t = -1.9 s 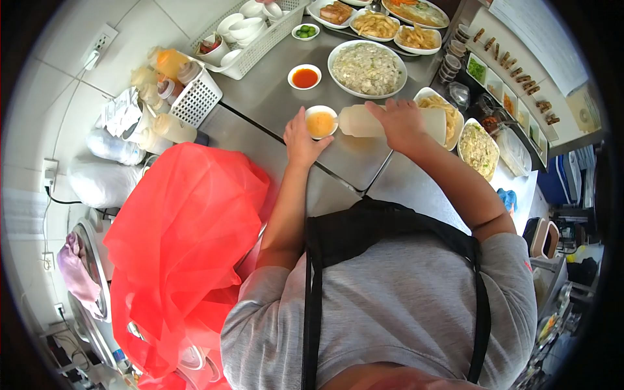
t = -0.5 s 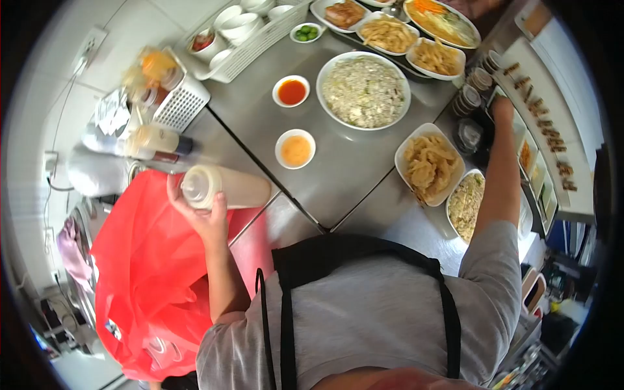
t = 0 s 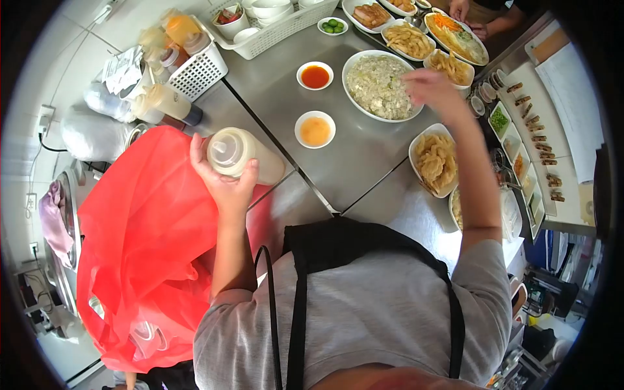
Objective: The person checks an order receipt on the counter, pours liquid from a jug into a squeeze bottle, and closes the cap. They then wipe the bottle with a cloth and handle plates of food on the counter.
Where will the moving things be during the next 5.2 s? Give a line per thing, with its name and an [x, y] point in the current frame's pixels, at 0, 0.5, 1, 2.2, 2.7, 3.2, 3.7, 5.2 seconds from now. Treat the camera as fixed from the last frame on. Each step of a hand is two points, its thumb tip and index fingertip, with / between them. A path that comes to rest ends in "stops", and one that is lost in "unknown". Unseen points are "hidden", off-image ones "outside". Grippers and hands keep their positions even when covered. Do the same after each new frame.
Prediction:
large translucent squeeze bottle: [249, 158] [231, 173] [232, 174] [259, 182] [261, 177] [253, 180] [255, 178] [472, 260]
translucent nozzle cap: [227, 151] [205, 181] [187, 169] [241, 180] [239, 164] [231, 181] [234, 178] [495, 280]
small white bowl of yellow-orange sauce: [315, 130] [315, 130] [297, 122] [262, 71] stops
blue and pink cloth: [475, 279] [475, 279] [475, 279] [475, 279] [471, 262] [365, 147] [341, 166] [477, 285]
left hand: [254, 159]/[195, 137] [257, 185]/[198, 154] [260, 189]/[197, 157] [249, 180]/[202, 149] [239, 168]/[199, 142] [255, 186]/[197, 155] [261, 180]/[205, 152] [462, 282]/[465, 249]
right hand: [411, 85]/[405, 78] [320, 124]/[318, 118] [298, 139]/[284, 102] [551, 205]/[559, 189] [457, 263]/[470, 253] [336, 147]/[342, 131] [315, 188]/[307, 177] [477, 290]/[487, 284]

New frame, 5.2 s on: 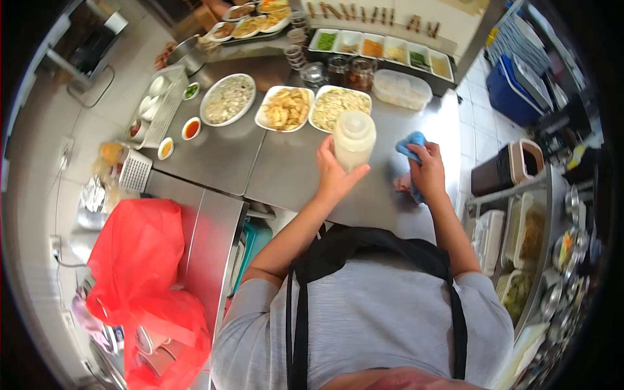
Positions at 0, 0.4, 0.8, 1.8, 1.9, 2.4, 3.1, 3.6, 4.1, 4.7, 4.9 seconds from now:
large round white bowl of pale food: [228, 99] [228, 99] [235, 78] [248, 52] stops
square white plate of fried pieces: [286, 108] [286, 108] [286, 108] [286, 108] [286, 108] [281, 107] [218, 94] stops
square white plate of fried rice: [337, 107] [337, 107] [337, 107] [337, 107] [337, 107] [337, 107] [337, 107] [337, 107] [337, 107] [331, 112] [295, 100]
left hand: [362, 165]/[326, 137] [226, 129]/[227, 132] [230, 96]/[230, 96] [224, 82]/[230, 81] [241, 99]/[242, 103] [259, 118]/[269, 126] [202, 105]/[213, 112] [185, 105]/[196, 112] [216, 111]/[225, 118] [306, 122]/[314, 123] [275, 115]/[284, 117]
right hand: [409, 163]/[410, 148] [405, 172]/[414, 152] [407, 166]/[414, 149] [406, 166]/[415, 151] [407, 166]/[415, 152] [390, 190]/[392, 177] [390, 191]/[394, 174] [385, 182]/[393, 171] [381, 179]/[389, 169] [387, 184]/[392, 179] [387, 184]/[393, 179]

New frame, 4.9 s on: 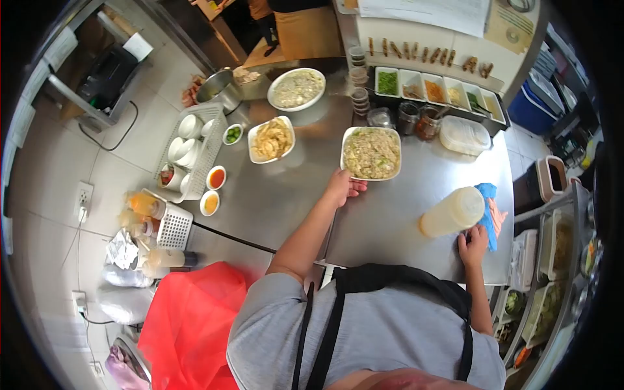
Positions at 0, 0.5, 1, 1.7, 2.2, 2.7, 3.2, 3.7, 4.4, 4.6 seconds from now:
square white plate of fried rice: [371, 153] [319, 133] stops
white plate with four fried balls: hidden hidden hidden hidden [539, 332] [539, 332] [539, 332] [465, 175] [444, 177] [427, 177]
left hand: [353, 171]/[362, 173] [302, 151]/[312, 152] [275, 155]/[283, 159] [292, 147]/[302, 153] [300, 159]/[308, 166] [330, 171]/[334, 172] [381, 179]/[379, 179] [372, 192]/[370, 191] [366, 193]/[367, 190] [366, 192]/[366, 190]
right hand: [464, 237]/[469, 232] [464, 237]/[469, 231] [465, 235]/[470, 232] [464, 238]/[471, 225] [465, 236]/[469, 231] [469, 241]/[470, 240] [491, 197]/[474, 202] [478, 191]/[474, 189] [459, 189]/[466, 174] [448, 181]/[449, 166]

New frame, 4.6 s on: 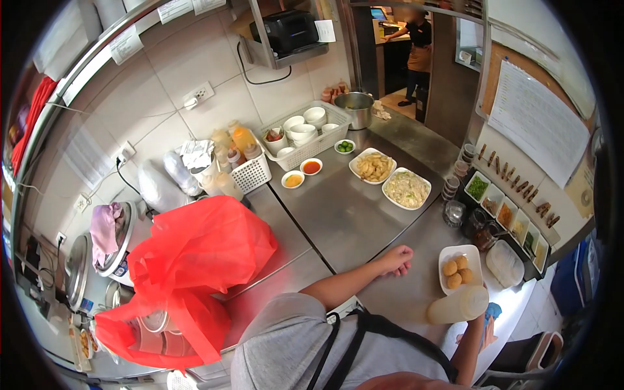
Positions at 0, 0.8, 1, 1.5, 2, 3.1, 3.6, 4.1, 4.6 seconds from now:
white plate with four fried balls: [460, 270] [429, 254] stops
left hand: [411, 254]/[412, 254] [406, 247]/[406, 247] [405, 247]/[405, 248] [404, 249]/[405, 249] [403, 251]/[403, 250] [399, 244]/[402, 251] [393, 245]/[396, 244] [371, 216]/[371, 219] [248, 124]/[244, 128]
right hand: [471, 289]/[479, 279] [463, 258]/[460, 253] [465, 258]/[462, 256] [464, 257]/[462, 256] [464, 258]/[462, 256] [470, 261]/[469, 256] [468, 259]/[466, 255] [469, 259]/[467, 254] [476, 269]/[474, 265]

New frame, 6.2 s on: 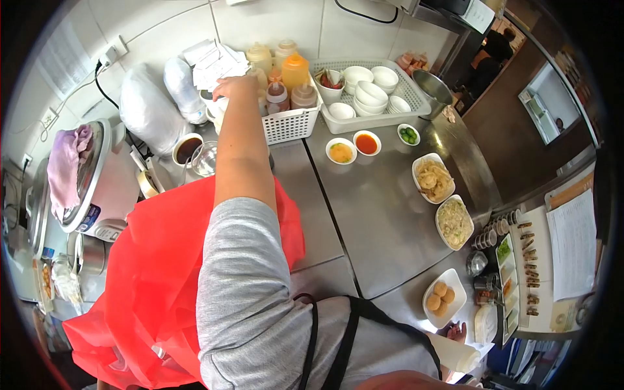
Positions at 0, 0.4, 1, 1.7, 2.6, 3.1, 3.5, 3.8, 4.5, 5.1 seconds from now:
large translucent squeeze bottle: [450, 353] [450, 353] [450, 353] [450, 353] [450, 353] [450, 353] [450, 353] [450, 353] [453, 360] outside
translucent nozzle cap: [474, 360] [474, 360] [474, 360] [474, 360] [474, 360] [474, 360] [474, 360] [474, 360] [480, 374] outside
blue and pink cloth: [453, 371] [453, 371] [453, 371] [453, 371] [453, 371] [453, 371] [453, 364] [445, 384] stops
white plate with four fried balls: [444, 298] [444, 298] [444, 298] [446, 299] [379, 220] stops
wooden clothespin: hidden hidden [530, 272] [484, 271] [396, 193] [401, 191] stops
left hand: [250, 76]/[232, 81] [266, 60]/[250, 59] [446, 255]/[441, 240] [427, 295]/[431, 287] [348, 206]/[349, 201] [425, 172]/[420, 141] [445, 257]/[457, 235] [441, 328]/[455, 313] [437, 335]/[445, 338] [368, 379]/[381, 384]
right hand: [466, 325]/[464, 322] [462, 328]/[464, 321] [536, 275]/[536, 274] [497, 276]/[498, 276] [460, 331]/[461, 326] [459, 334]/[460, 331] [448, 362]/[460, 362] [464, 374]/[486, 369] [471, 377]/[489, 368] outside

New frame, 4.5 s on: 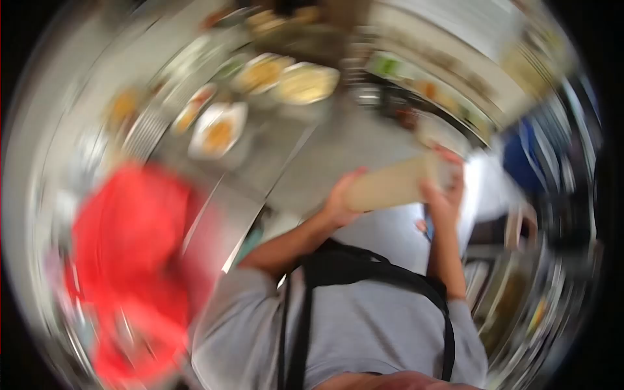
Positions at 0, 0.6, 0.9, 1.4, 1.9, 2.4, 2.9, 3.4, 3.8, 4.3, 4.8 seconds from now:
large translucent squeeze bottle: [395, 184] [322, 276] [245, 345] outside [182, 388] outside outside outside [135, 378] [128, 363] [128, 363]
translucent nozzle cap: [443, 173] [328, 303] [228, 353] outside [157, 386] outside outside outside [135, 351] [137, 342] [137, 342]
left hand: [350, 174]/[367, 172] [298, 261]/[326, 262] [264, 358]/[211, 325] outside/[200, 367] outside/[161, 382] outside outside outside [135, 382]/[127, 383] [139, 385]/outside unknown
right hand: [418, 181]/[439, 154] [335, 327]/[309, 319] [238, 367]/[212, 359] outside outside/[142, 382] outside outside outside [137, 355]/[121, 340] [127, 331]/[113, 313] outside

